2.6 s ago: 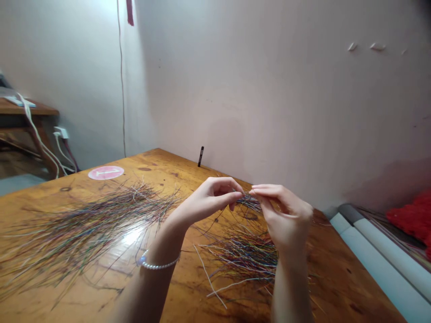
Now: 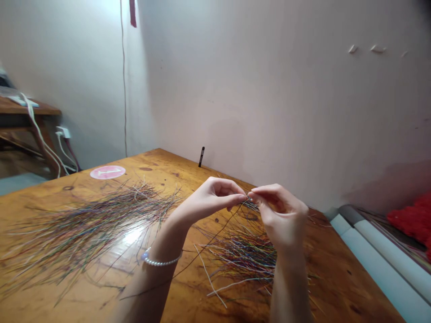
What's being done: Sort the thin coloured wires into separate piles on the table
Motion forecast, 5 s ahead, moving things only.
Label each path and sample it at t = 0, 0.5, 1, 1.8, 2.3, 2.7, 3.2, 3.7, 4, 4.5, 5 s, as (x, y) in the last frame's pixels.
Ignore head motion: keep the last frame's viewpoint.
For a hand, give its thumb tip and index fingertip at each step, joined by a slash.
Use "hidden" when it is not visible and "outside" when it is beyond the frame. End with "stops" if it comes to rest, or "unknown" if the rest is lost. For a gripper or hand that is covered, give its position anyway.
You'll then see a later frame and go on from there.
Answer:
thin dark wire: (201, 251) (207, 258) (231, 219) (243, 192) (242, 192) (242, 191) (207, 168) (220, 191) (187, 196) (146, 190) (145, 199)
left hand: (249, 198)/(247, 204) (249, 198)/(248, 202) (251, 196)/(250, 198) (249, 193)/(249, 197) (242, 193)/(242, 196) (243, 191)/(241, 194) (236, 192)/(236, 194) (229, 192)/(229, 195) (204, 189)/(205, 192) (157, 185)/(157, 185) (156, 191)/(157, 192)
right hand: (253, 195)/(251, 195) (252, 194)/(251, 192) (252, 194)/(255, 188) (252, 191)/(255, 187) (248, 192)/(252, 187) (248, 190)/(252, 188) (246, 191)/(248, 191) (243, 191)/(244, 191) (231, 191)/(231, 192) (222, 197)/(220, 201) (221, 199)/(219, 203)

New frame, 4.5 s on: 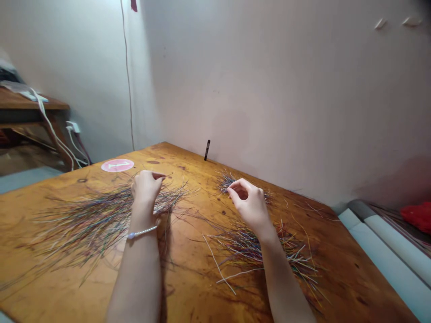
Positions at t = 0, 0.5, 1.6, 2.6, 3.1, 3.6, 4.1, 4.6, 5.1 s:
thin dark wire: (154, 182) (153, 191) hidden hidden hidden hidden hidden hidden hidden
thin brown wire: hidden hidden hidden (190, 217) (189, 216) (185, 223) (179, 225) (203, 219) (201, 219)
left hand: (164, 178)/(164, 178) (163, 183)/(164, 184) (172, 195)/(172, 194) (189, 212)/(187, 208) (193, 205)/(196, 203) (199, 195)/(199, 196) (198, 193)/(201, 193) (220, 186)/(220, 189) (214, 188)/(217, 190)
right hand: (230, 190)/(228, 193) (228, 192)/(226, 195) (230, 191)/(228, 194) (229, 194)/(227, 199) (226, 197)/(224, 200) (206, 224)/(199, 215) (204, 223)/(196, 217) (231, 188)/(224, 186) (228, 217)/(230, 216)

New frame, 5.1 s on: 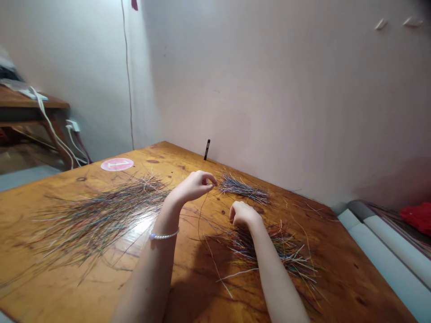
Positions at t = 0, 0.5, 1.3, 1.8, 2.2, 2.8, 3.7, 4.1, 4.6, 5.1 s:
thin brown wire: (200, 218) (201, 220) (198, 214) (196, 219) (200, 221) (204, 223) (233, 144) (215, 152) (221, 188) (180, 233)
left hand: (213, 187)/(217, 189) (217, 189)/(222, 191) (232, 181)/(233, 184) (238, 179)/(239, 183) (241, 182)/(242, 187) (248, 186)/(245, 191) (256, 182)/(266, 178) (258, 185)/(264, 183) (256, 190)/(259, 196) (252, 196)/(250, 202)
right hand: (228, 217)/(229, 216) (226, 214)/(227, 215) (241, 186)/(237, 184) (248, 182)/(247, 177) (250, 183)/(244, 182) (252, 185)/(246, 185) (269, 188)/(271, 187) (270, 185)/(274, 187) (265, 189)/(271, 189) (255, 189)/(259, 189)

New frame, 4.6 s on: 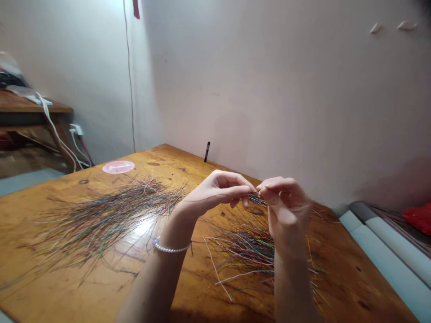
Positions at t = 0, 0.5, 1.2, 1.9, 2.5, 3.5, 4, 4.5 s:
thin brown wire: (219, 189) (178, 234) (176, 236) (174, 236) (176, 239) (195, 232) (212, 212) (199, 189)
left hand: (253, 191)/(257, 197) (250, 197)/(248, 203) (248, 194)/(246, 198) (249, 192)/(246, 197) (254, 198)/(249, 200) (246, 200)/(250, 199) (248, 188)/(249, 189) (223, 176)/(222, 179)
right hand: (262, 190)/(268, 190) (253, 190)/(256, 190) (256, 185)/(256, 184) (258, 189)/(258, 188) (259, 190)/(261, 188) (266, 183)/(269, 180) (282, 182)/(277, 182) (280, 182)/(278, 181)

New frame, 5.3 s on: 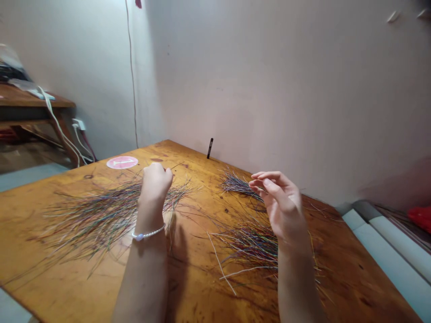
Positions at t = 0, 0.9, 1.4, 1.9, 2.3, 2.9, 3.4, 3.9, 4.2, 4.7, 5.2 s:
thin reddish-orange wire: hidden hidden (197, 204) (202, 192) (208, 188) (208, 186) (208, 189) (222, 202) (214, 208) (209, 201) (207, 205)
right hand: (264, 181)/(261, 181) (226, 193)/(224, 188) (227, 190)/(234, 172) (229, 189)/(240, 167) (234, 186)/(246, 164) (232, 187)/(240, 167) (222, 190)/(223, 175) (232, 181)/(227, 187) (239, 179)/(230, 180) (240, 182)/(231, 184) (239, 184)/(230, 188)

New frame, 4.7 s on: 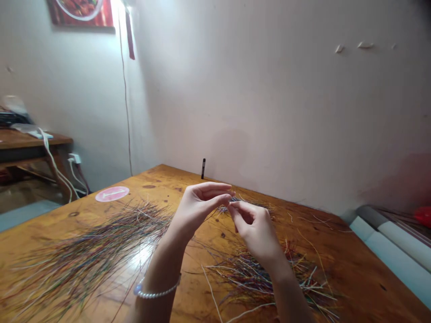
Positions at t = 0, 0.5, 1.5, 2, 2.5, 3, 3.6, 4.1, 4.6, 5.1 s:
thin reddish-orange wire: (197, 233) (195, 238) (231, 247) (232, 249) (223, 250) (218, 234) (236, 203) stops
left hand: (232, 198)/(231, 189) (232, 201)/(233, 196) (239, 213)/(241, 213) (242, 213)/(243, 214) (241, 213)/(242, 214) (235, 205)/(238, 203) (236, 201)/(238, 201) (238, 203)/(235, 202) (238, 203)/(230, 203) (237, 204)/(232, 204)
right hand: (228, 207)/(221, 210) (228, 209)/(221, 214) (239, 210)/(239, 205) (244, 211)/(242, 211) (243, 211)/(239, 211) (241, 204)/(243, 203) (246, 203)/(246, 202) (251, 208)/(251, 207) (247, 212)/(250, 212) (248, 207)/(247, 207)

